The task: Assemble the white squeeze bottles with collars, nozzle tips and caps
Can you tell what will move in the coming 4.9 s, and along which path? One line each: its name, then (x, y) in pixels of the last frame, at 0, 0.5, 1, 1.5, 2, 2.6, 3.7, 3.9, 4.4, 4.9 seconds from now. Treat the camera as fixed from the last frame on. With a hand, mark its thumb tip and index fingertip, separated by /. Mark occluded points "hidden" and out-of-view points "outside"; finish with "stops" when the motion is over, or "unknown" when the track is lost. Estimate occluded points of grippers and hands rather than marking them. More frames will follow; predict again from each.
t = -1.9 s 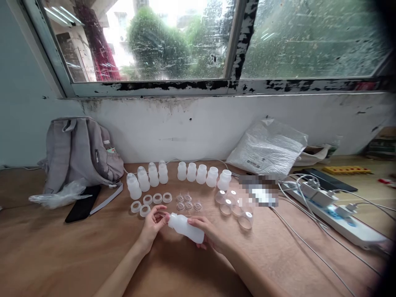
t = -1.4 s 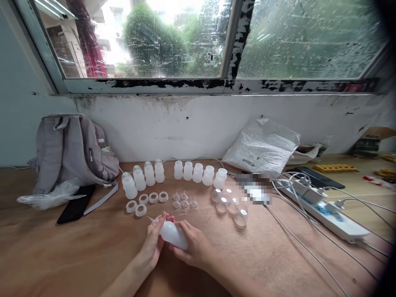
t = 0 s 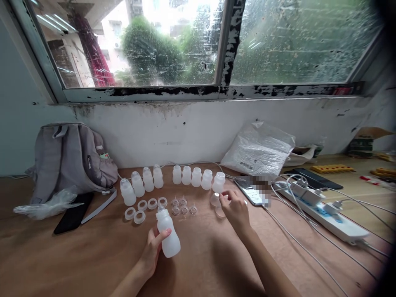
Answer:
white squeeze bottle: (168, 234) (169, 231) (172, 234) (170, 234) (175, 244) (174, 247) (173, 249) (174, 248) (174, 246) (181, 247)
white collar with nozzle tip: (162, 214) (175, 213) (181, 219) (182, 221) (190, 237) (190, 243) (190, 245) (190, 245) (189, 242) (194, 239)
clear dome cap: (215, 200) (216, 201) (203, 202) (189, 216) (198, 235) (197, 242) (197, 244) (197, 244) (195, 242) (201, 237)
left hand: (169, 227)/(170, 220) (170, 226)/(169, 216) (174, 230)/(174, 221) (174, 230)/(175, 221) (178, 238)/(178, 234) (164, 221)/(173, 236) (160, 226)/(169, 241) (162, 226)/(169, 242) (175, 237)/(170, 239) (185, 243)/(183, 236)
right hand: (221, 195)/(221, 197) (219, 207)/(218, 200) (209, 199)/(208, 199) (195, 210)/(193, 212) (194, 210)/(193, 225) (188, 218)/(187, 233) (188, 223)/(187, 236) (188, 224)/(187, 236) (188, 221)/(186, 234) (193, 217)/(190, 227)

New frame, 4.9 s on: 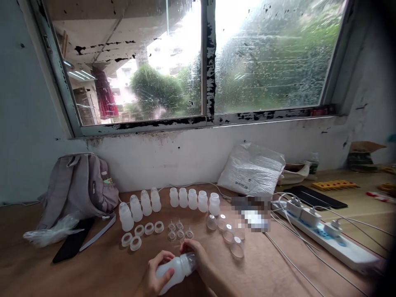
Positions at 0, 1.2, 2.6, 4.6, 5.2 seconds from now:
white squeeze bottle: (172, 273) (174, 274) (168, 247) (166, 200) (164, 198)
white collar with nozzle tip: (186, 265) (189, 260) (165, 235) hidden hidden
clear dome cap: (192, 262) (194, 254) (165, 231) hidden (163, 189)
white collar ring: (158, 227) (158, 227) (158, 227) (158, 227) (172, 242)
clear nozzle tip: (189, 233) (189, 233) (189, 233) (189, 233) (185, 240)
left hand: (175, 268)/(175, 261) (186, 269)/(186, 267) (168, 239)/(163, 224) (171, 192)/(171, 187) (173, 244)/(172, 232)
right hand: (185, 240)/(182, 251) (190, 231)/(189, 243) (199, 224)/(196, 232) (194, 230)/(197, 237) (191, 240)/(189, 234)

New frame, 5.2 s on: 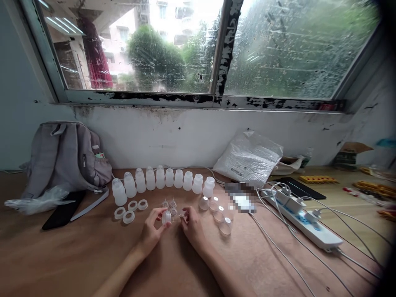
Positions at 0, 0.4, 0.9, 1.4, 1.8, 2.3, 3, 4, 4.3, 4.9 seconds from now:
white collar ring: (166, 218) (169, 224) (171, 225) (175, 225) (176, 225) (177, 227) (173, 224) (162, 224) (166, 220) (187, 207)
clear nozzle tip: (178, 217) (171, 228) (171, 232) (172, 229) (174, 228) (173, 229) (171, 228) (167, 225) (171, 222) (192, 208)
left hand: (167, 220)/(166, 209) (171, 228)/(170, 218) (169, 226)/(173, 219) (168, 224)/(171, 221) (174, 232)/(175, 226) (175, 236)/(176, 228) (170, 225)/(172, 219) (165, 221)/(166, 226) (169, 214)/(170, 222) (175, 179)/(173, 175)
right hand: (183, 217)/(182, 212) (174, 232)/(170, 220) (169, 226)/(171, 220) (175, 224)/(178, 224) (178, 224)/(180, 224) (178, 224)/(182, 224) (174, 221)/(173, 223) (170, 223)/(174, 235) (175, 219)/(177, 228) (194, 207)/(195, 214)

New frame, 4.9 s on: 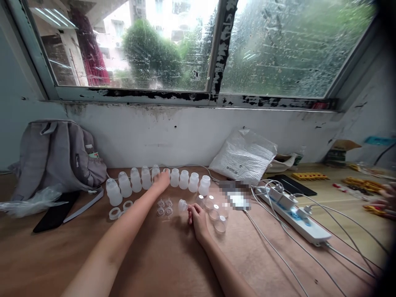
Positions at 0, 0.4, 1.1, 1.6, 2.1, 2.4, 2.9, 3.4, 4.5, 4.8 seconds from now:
white squeeze bottle: (166, 177) (162, 178) (151, 228) (153, 227) (150, 227) (150, 226) (151, 232) (152, 233) (154, 234) (156, 235)
white collar ring: (183, 205) (182, 204) (177, 204) (170, 209) (168, 217) (164, 219) (165, 225) (166, 226) (168, 228) (170, 228)
clear nozzle tip: (187, 207) (187, 205) (182, 206) (174, 210) (174, 215) (171, 217) (170, 223) (171, 224) (173, 225) (175, 224)
left hand: (171, 178)/(169, 174) (159, 180)/(160, 178) (148, 230)/(146, 229) (157, 233)/(153, 216) (148, 235)/(151, 218) (147, 234)/(151, 218) (149, 240)/(154, 223) (151, 242)/(155, 223) (156, 239)/(159, 225) (159, 244)/(160, 226)
right hand: (189, 205)/(190, 212) (189, 205)/(190, 211) (183, 207)/(183, 212) (177, 210)/(177, 210) (177, 215)/(176, 214) (174, 217)/(173, 218) (173, 217)/(180, 229) (173, 216)/(178, 226) (167, 228)/(166, 223) (166, 222)/(169, 226)

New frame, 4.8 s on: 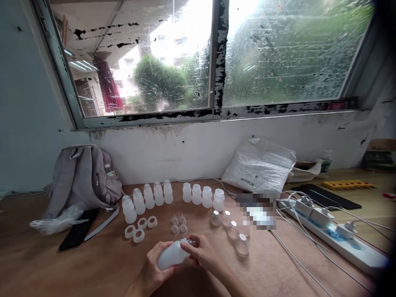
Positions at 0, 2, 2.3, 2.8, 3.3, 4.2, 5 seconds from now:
white squeeze bottle: (171, 255) (170, 242) (170, 244) (171, 244) (173, 247) (173, 259) (177, 246)
white collar ring: (185, 247) (181, 236) (181, 237) (181, 237) (185, 244) (184, 256) (176, 237)
clear nozzle tip: (190, 243) (185, 233) (185, 234) (185, 234) hidden hidden hidden
clear dome cap: (215, 219) hidden (203, 231) (194, 234) (192, 244) (191, 257) (176, 233)
left hand: (175, 266)/(174, 245) (169, 251)/(170, 231) (170, 252)/(170, 232) (171, 254)/(171, 232) (171, 255)/(174, 236) (161, 246)/(170, 248) (183, 265)/(177, 240)

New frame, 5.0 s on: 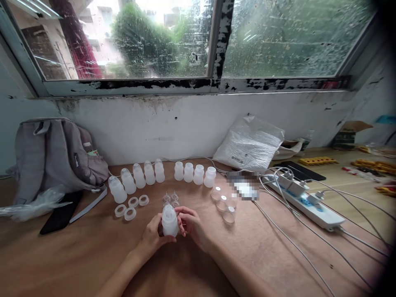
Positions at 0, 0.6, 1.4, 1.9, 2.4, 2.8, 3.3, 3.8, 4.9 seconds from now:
white squeeze bottle: (170, 223) (171, 221) (170, 174) stops
white collar ring: (169, 215) (170, 209) hidden hidden (169, 166) stops
clear dome cap: (168, 211) (171, 205) (170, 164) stops
white collar ring: (144, 200) (144, 200) (144, 200) (144, 200) (151, 207) (159, 213) (163, 216) (165, 218) (172, 224)
clear nozzle tip: (175, 204) (175, 204) (175, 204) (175, 204) (175, 204) (175, 208) (172, 211) (169, 218) (170, 227)
left hand: (176, 240)/(169, 218) (171, 211)/(176, 196) (172, 164)/(170, 160) (171, 164)/(169, 160) (163, 186)/(166, 180) (160, 216)/(161, 205) (164, 222)/(162, 208) (166, 226)/(164, 213) (170, 232)/(170, 225)
right hand: (180, 216)/(174, 213) (189, 206)/(185, 204) (191, 204)/(188, 202) (190, 205)/(186, 201) (186, 211)/(181, 207) (181, 214)/(177, 204) (174, 213)/(172, 209) (173, 217)/(172, 211) (174, 223)/(176, 221)

